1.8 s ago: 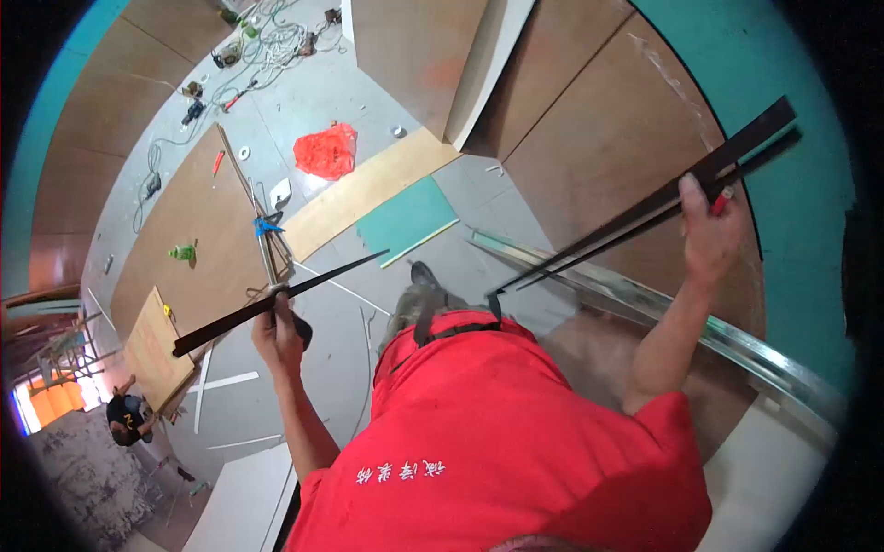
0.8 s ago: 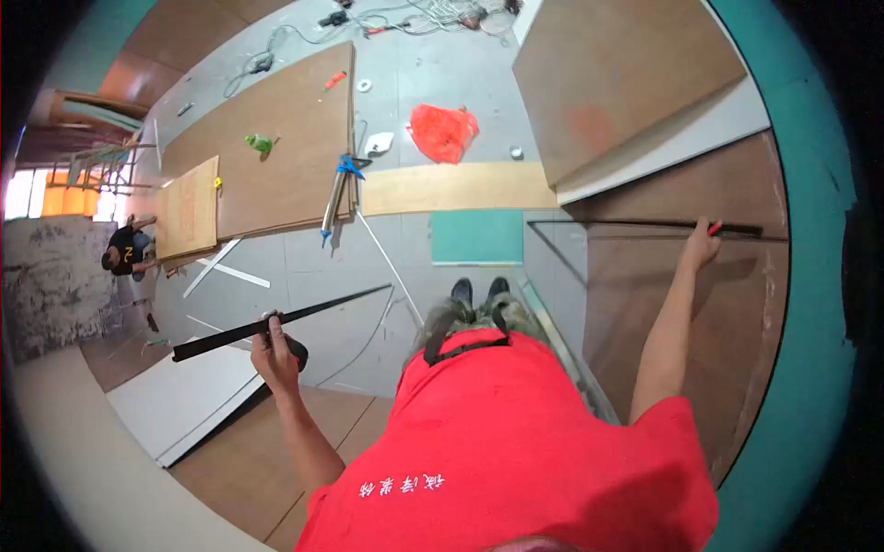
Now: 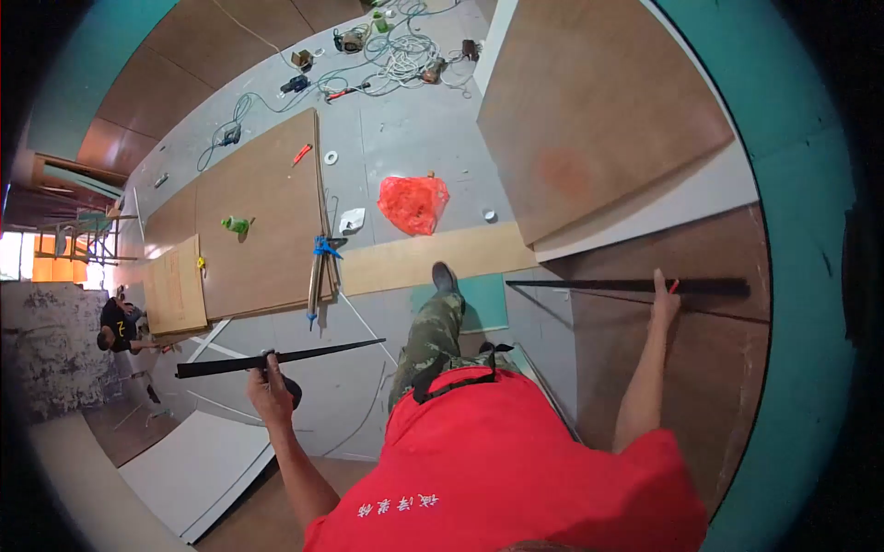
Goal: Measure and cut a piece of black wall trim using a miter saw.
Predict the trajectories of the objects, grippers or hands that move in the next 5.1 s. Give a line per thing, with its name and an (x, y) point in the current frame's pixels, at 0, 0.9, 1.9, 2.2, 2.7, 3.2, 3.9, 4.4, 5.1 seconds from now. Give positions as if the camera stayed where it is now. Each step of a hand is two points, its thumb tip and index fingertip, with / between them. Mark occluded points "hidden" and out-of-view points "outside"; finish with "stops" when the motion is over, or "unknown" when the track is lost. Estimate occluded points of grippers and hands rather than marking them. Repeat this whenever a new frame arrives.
long black trim strip: (282, 357) (299, 17) outside outside outside outside outside outside outside
red pencil: (674, 287) (560, 180) outside outside outside outside outside outside outside
red and black tape measure: (289, 392) (296, 29) outside outside outside outside outside (191, 11) (186, 13)
left hand: (268, 361)/(272, 359) (305, 13)/(297, 24) outside outside outside outside outside (186, 6)/(191, 3) (181, 6)/(186, 7)
right hand: (656, 269)/(666, 281) (560, 160)/(554, 179) outside outside outside outside outside outside outside

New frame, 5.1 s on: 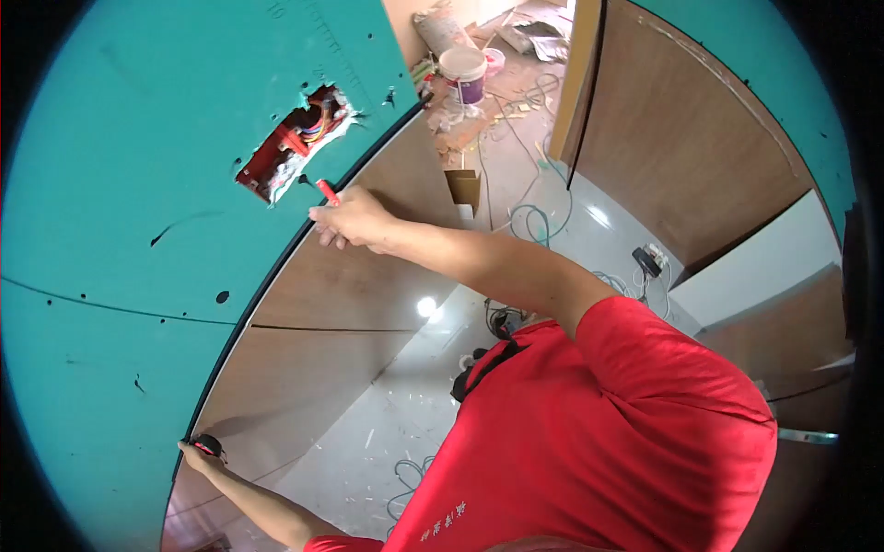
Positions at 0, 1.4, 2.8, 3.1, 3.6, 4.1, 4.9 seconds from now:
long black trim strip: (250, 306) (278, 272) (251, 299) (255, 293) (241, 305) (386, 359) (477, 302)
red pencil: (329, 195) (453, 72) (438, 75) (460, 58) (514, 91) (558, 125) (638, 168)
red and black tape measure: (207, 448) (363, 182) hidden (377, 252) (266, 347) (391, 420) (458, 382)
left hand: (177, 440)/(189, 434) (390, 141)/(385, 149) (400, 142)/(393, 139) (333, 218)/(336, 219) (220, 335)/(230, 330) (353, 404)/(362, 400) (439, 367)/(451, 360)
right hand: (312, 209)/(321, 225) (428, 82)/(420, 90) (428, 92)/(424, 110) (440, 72)/(429, 83) (480, 57)/(469, 57) (543, 138)/(544, 144) (631, 154)/(619, 165)

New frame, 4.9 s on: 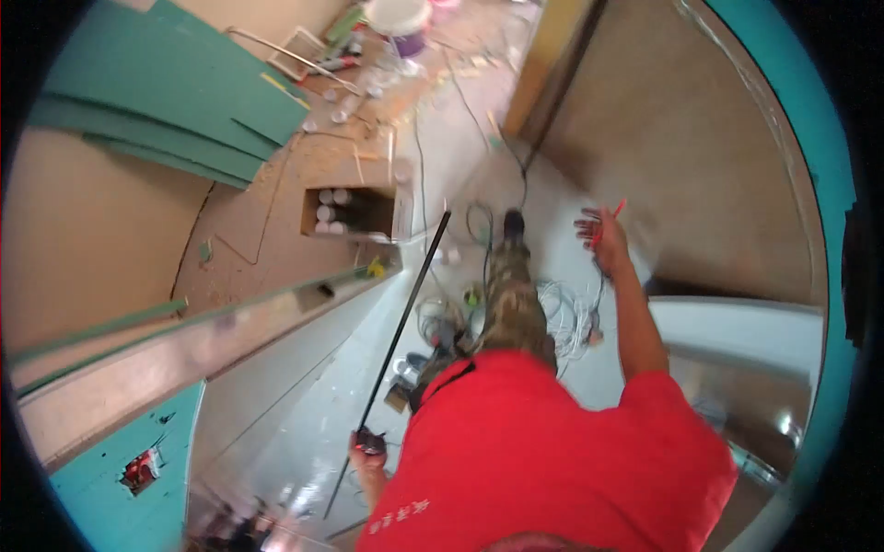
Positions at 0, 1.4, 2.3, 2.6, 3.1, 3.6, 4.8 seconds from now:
long black trim strip: (388, 356) outside outside outside outside (680, 14) (704, 34)
red pencil: (608, 224) (531, 2) (646, 60) (697, 82) (726, 147) (769, 92) (728, 29)
red and black tape measure: (369, 446) outside outside outside outside (692, 7) (711, 30)
left hand: (351, 430)/(361, 426) outside outside outside outside outside (700, 28)/(701, 32)
right hand: (603, 204)/(581, 210) outside/(522, 12) (649, 53)/(639, 53) (697, 76)/(689, 78) (725, 142)/(719, 143) (767, 88)/(764, 91) (725, 27)/(723, 31)

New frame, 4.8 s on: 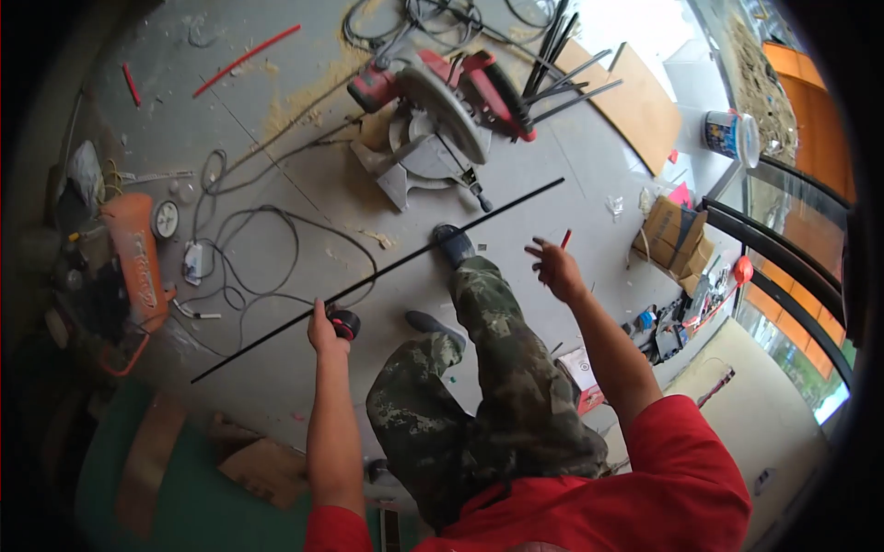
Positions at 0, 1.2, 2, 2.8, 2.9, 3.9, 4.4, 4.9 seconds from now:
long black trim strip: (376, 276) (376, 218) (383, 214) (375, 220) (375, 220) (353, 206) (342, 197) (346, 190)
red pencil: (564, 243) (537, 180) (508, 164) (482, 198) (482, 198) hidden hidden hidden
red and black tape measure: (344, 324) hidden (398, 263) stops
red and silver miter saw: (439, 108) (439, 108) (439, 108) (439, 108) (439, 108) (439, 108) (458, 121) (467, 140)
left hand: (314, 302)/(324, 303) (417, 245)/(410, 240) (398, 212)/(390, 208) (383, 220)/(381, 213) (382, 221)/(381, 212) (371, 196)/(361, 198) (368, 181)/(357, 184) (367, 179)/(355, 183)
right hand: (545, 245)/(531, 240) (525, 173)/(516, 169) (494, 156)/(489, 153) (465, 190)/(463, 184) (465, 190)/(463, 184) (541, 133)/(537, 124) (485, 33)/(487, 57) (518, 109)/(502, 111)

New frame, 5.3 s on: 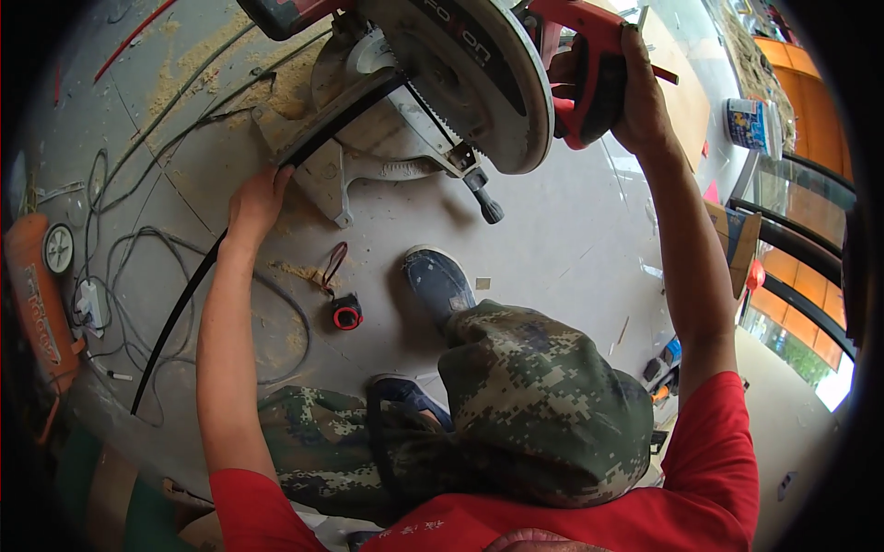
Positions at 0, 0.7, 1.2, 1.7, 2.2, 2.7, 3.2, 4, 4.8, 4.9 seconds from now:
long black trim strip: (258, 193) (257, 202) (253, 202) (251, 208) (250, 209) (249, 210) (247, 212) (249, 208) (232, 233) (237, 226)
red pencil: (655, 70) (654, 87) (641, 109) (635, 114) (633, 112) (632, 111) (632, 113) (629, 116) outside outside
red and silver miter saw: (453, 72) (448, 59) (446, 58) (446, 59) (444, 59) (445, 60) (443, 60) (447, 60) (415, 10) (435, 10)
right hand: (635, 34)/(566, 39) (619, 41)/(572, 53) (613, 64)/(574, 82) (608, 72)/(570, 90) (604, 74)/(571, 92) (603, 74)/(572, 93) (602, 74)/(571, 94) (600, 77)/(567, 95) outside outside

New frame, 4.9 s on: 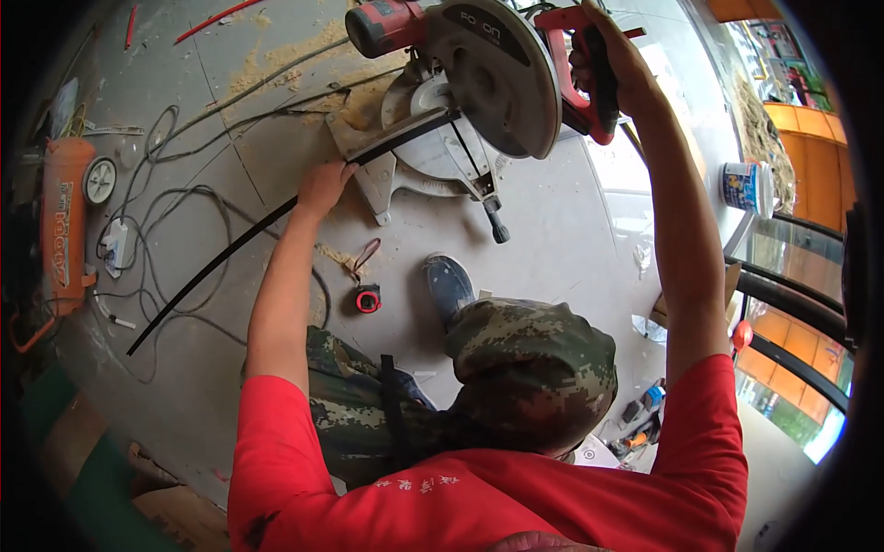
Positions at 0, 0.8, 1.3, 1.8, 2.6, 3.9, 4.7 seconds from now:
red pencil: (628, 34) (624, 144) (622, 151) (621, 153) (620, 154) (612, 156) (613, 157)
red and silver miter saw: (486, 76) (485, 110) stops
right hand: (590, 11)/(576, 45) (602, 110)/(576, 128) (601, 117)/(573, 128) (598, 120)/(574, 135) (602, 122)/(576, 136) (591, 127)/(567, 135) (593, 127)/(568, 138)

